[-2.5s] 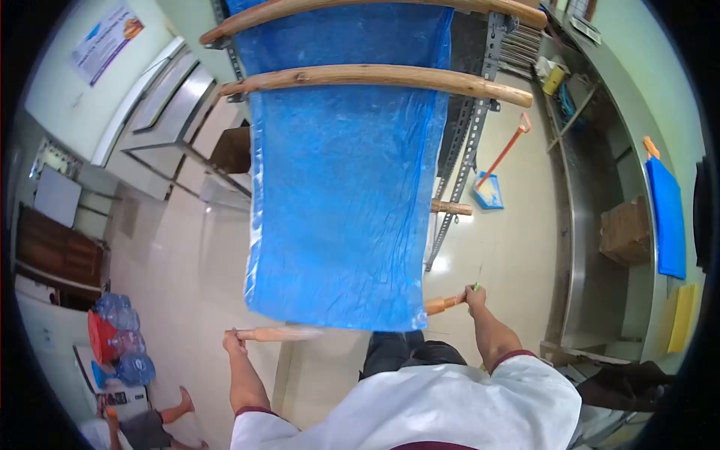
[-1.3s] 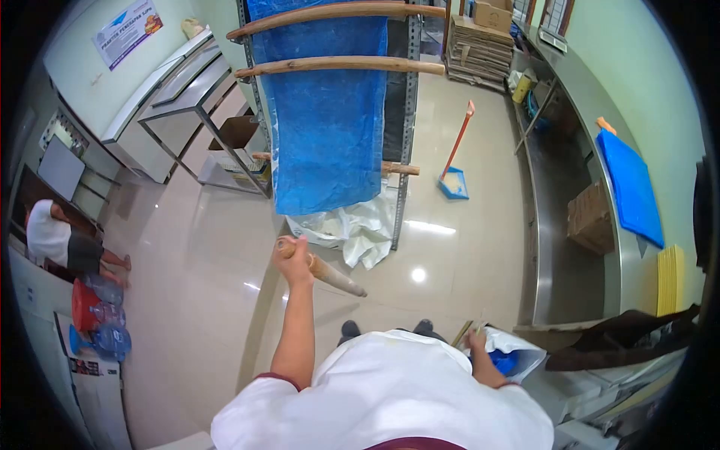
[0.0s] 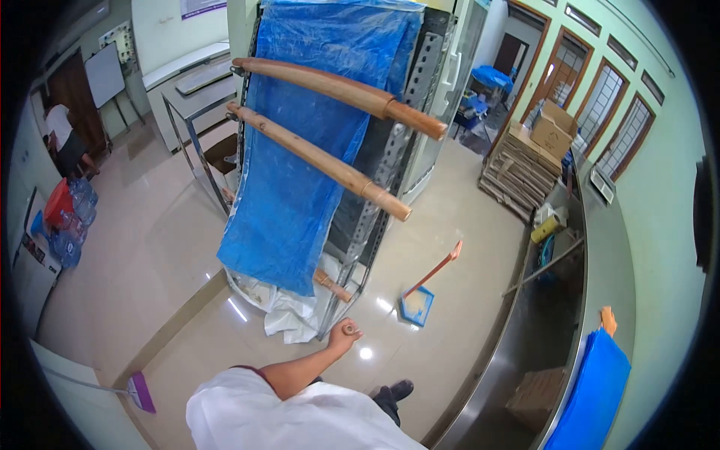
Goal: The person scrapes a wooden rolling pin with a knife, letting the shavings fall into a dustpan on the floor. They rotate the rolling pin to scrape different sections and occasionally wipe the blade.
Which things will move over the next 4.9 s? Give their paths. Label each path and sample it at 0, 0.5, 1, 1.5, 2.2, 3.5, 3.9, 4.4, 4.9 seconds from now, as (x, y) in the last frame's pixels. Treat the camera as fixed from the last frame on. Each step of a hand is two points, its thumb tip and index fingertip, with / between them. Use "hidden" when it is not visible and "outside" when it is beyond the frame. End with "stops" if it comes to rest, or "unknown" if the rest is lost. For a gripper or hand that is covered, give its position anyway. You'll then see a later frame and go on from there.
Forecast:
wooden rolling pin: (348, 330) (362, 351) (366, 343) (414, 313) (473, 292) (481, 322) (467, 328) (459, 335) (452, 336)
green-handled knife: hidden (509, 344) (500, 322) (503, 281) (480, 267) (468, 289) (472, 333) (454, 333) (442, 318)
left hand: (362, 334)/(354, 330) (357, 342)/(351, 342) (339, 347)/(338, 347) (406, 329)/(403, 328) (468, 302)/(466, 303) (487, 339)/(485, 339) (469, 351)/(469, 353) (460, 362)/(460, 363) (455, 367)/(456, 366)
right hand: (431, 418)/(431, 417) (503, 350)/(502, 349) (494, 333)/(493, 334) (505, 288)/(505, 290) (482, 271)/(483, 273) (475, 293)/(475, 295) (479, 332)/(474, 331) (465, 334)/(458, 333) (452, 321)/(448, 319)

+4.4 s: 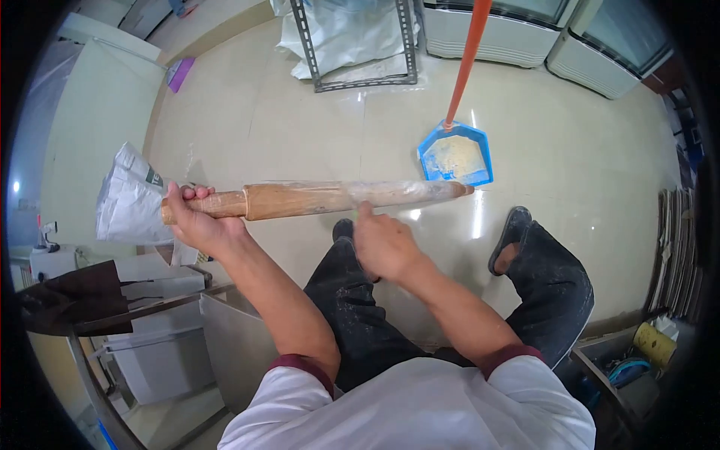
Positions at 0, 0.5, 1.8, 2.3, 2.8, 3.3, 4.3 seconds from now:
wooden rolling pin: (326, 197) (346, 197) (341, 200) (324, 201) (330, 201) (341, 200) (351, 197)
green-handled knife: (358, 199) (429, 190) (459, 190) (381, 208) (320, 219) (425, 202) (433, 203)
left hand: (169, 187)/(174, 195) (173, 189)/(183, 199) (171, 193)/(183, 203) (181, 191)/(188, 199) (182, 186)/(189, 195) (187, 184)/(195, 194) (181, 182)/(191, 187)
right hand: (369, 235)/(372, 216) (434, 214)/(436, 208) (462, 210)/(467, 207) (383, 230)/(391, 224) (344, 252)/(349, 230) (425, 226)/(430, 222) (437, 220)/(438, 221)

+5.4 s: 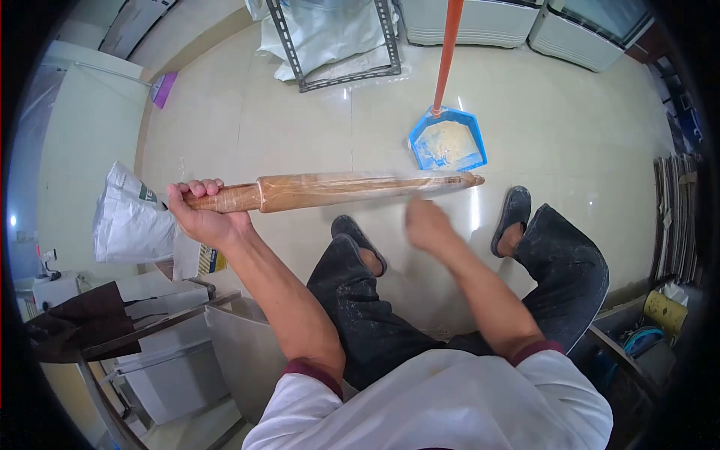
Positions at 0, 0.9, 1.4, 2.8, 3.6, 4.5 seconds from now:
wooden rolling pin: (338, 188) (352, 190) (346, 197) (352, 199) (331, 200) (343, 189)
green-handled knife: (411, 192) (422, 191) (412, 205) (466, 198) (430, 194) (440, 184)
left hand: (168, 187)/(184, 192) (169, 186)/(181, 194) (161, 202)/(175, 209) (162, 189)/(172, 196) (172, 186)/(187, 202) (172, 185)/(187, 195)
right hand: (411, 217)/(414, 207) (423, 211)/(424, 203) (415, 228)/(416, 219) (465, 216)/(469, 215) (431, 213)/(434, 210) (442, 199)/(442, 193)

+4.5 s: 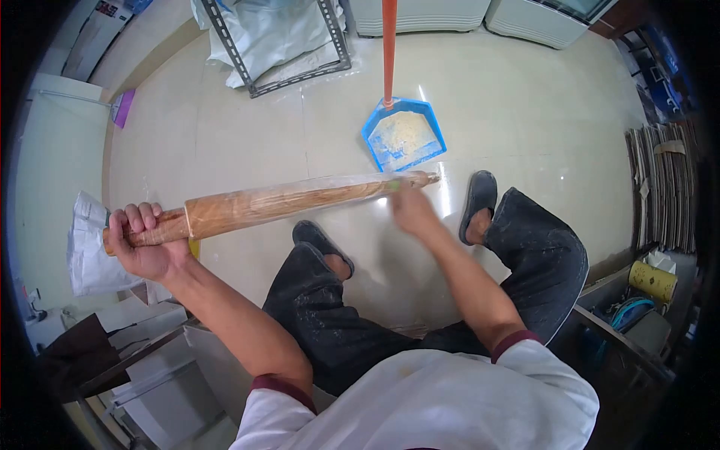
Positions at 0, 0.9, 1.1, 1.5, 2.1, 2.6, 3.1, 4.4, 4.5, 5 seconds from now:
green-handled knife: (390, 180) (301, 223) (385, 190) (349, 186) (402, 191) (431, 186) (239, 230) (350, 210) (268, 227) (333, 222)
left hand: (112, 222)/(126, 231) (110, 224)/(123, 226) (112, 224)/(123, 225) (106, 218)/(117, 211) (103, 228)/(116, 223) (103, 232)/(117, 231) (97, 233)/(111, 235) (99, 228)/(115, 229) (96, 221)/(114, 226) (97, 219)/(111, 230)
right hand: (394, 196)/(394, 189) (326, 252)/(326, 230) (383, 206)/(388, 200) (355, 208)/(360, 203) (400, 212)/(403, 210) (432, 207)/(434, 208) (276, 270)/(286, 252) (354, 239)/(359, 233) (303, 275)/(305, 256) (335, 246)/(343, 243)

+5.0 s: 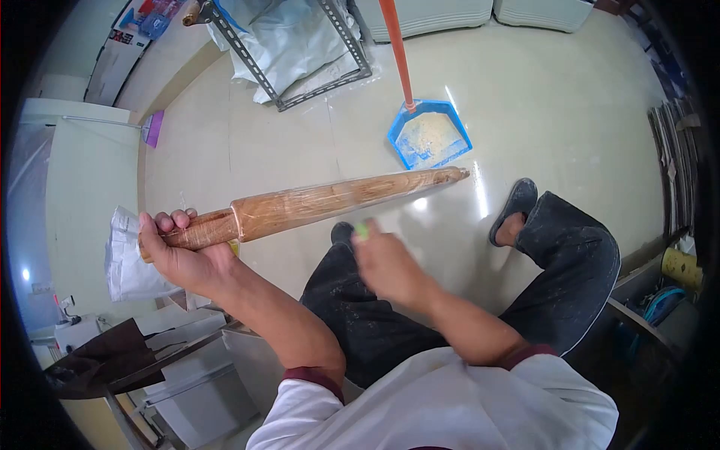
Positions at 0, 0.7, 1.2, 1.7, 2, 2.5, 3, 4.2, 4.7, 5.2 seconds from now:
wooden rolling pin: (309, 204) (311, 209) (294, 211) (230, 239) (230, 236) (224, 241) (217, 256) (214, 258) (206, 253) (186, 265)
green-handled knife: (357, 219) (334, 224) (457, 219) (407, 178) (437, 228) (429, 228) (393, 185) (444, 201) (261, 156) (140, 215)
left hand: (140, 219)/(153, 228) (140, 224)/(151, 231) (141, 218)/(152, 227) (137, 229)/(144, 220) (138, 221)/(146, 217) (136, 218)/(144, 216) (136, 220)/(141, 215) (128, 218)/(129, 217) (136, 226)/(148, 228) (144, 226)/(154, 235)
right hand: (359, 241)/(367, 240) (343, 256)/(345, 255) (463, 223)/(443, 230) (413, 207)/(422, 200) (440, 253)/(446, 244) (437, 234)/(433, 257) (401, 195)/(401, 221) (443, 245)/(437, 224) (279, 189)/(286, 204) (160, 231)/(186, 246)

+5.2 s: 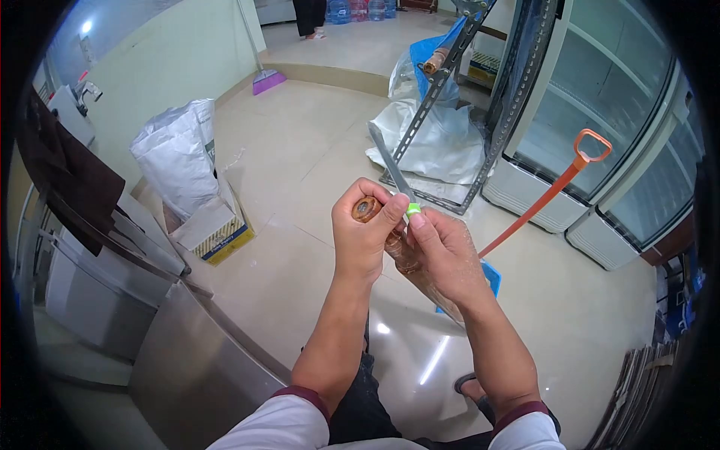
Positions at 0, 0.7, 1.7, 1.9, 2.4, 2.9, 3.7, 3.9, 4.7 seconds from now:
wooden rolling pin: (405, 256) (418, 268) (431, 307) (423, 304) (464, 292) (453, 266) (429, 260) (440, 263) (437, 256)
green-handled knife: (397, 180) (448, 281) (488, 319) (478, 302) (489, 304) (432, 268) (450, 300) (419, 281) (429, 278)
left hand: (403, 194)/(387, 205) (376, 178)/(366, 196) (358, 233)/(335, 241) (346, 229)/(323, 241) (466, 239)/(442, 236) (416, 206)/(402, 216) (349, 197)/(352, 213) (364, 203)/(366, 219) (367, 204)/(361, 210)
right hand: (414, 214)/(410, 243) (439, 316)/(441, 314) (480, 336)/(478, 341) (472, 320)/(468, 322) (483, 326)/(478, 326) (437, 309)/(444, 304) (447, 315)/(451, 316) (422, 311)/(424, 298) (430, 299)/(433, 296)

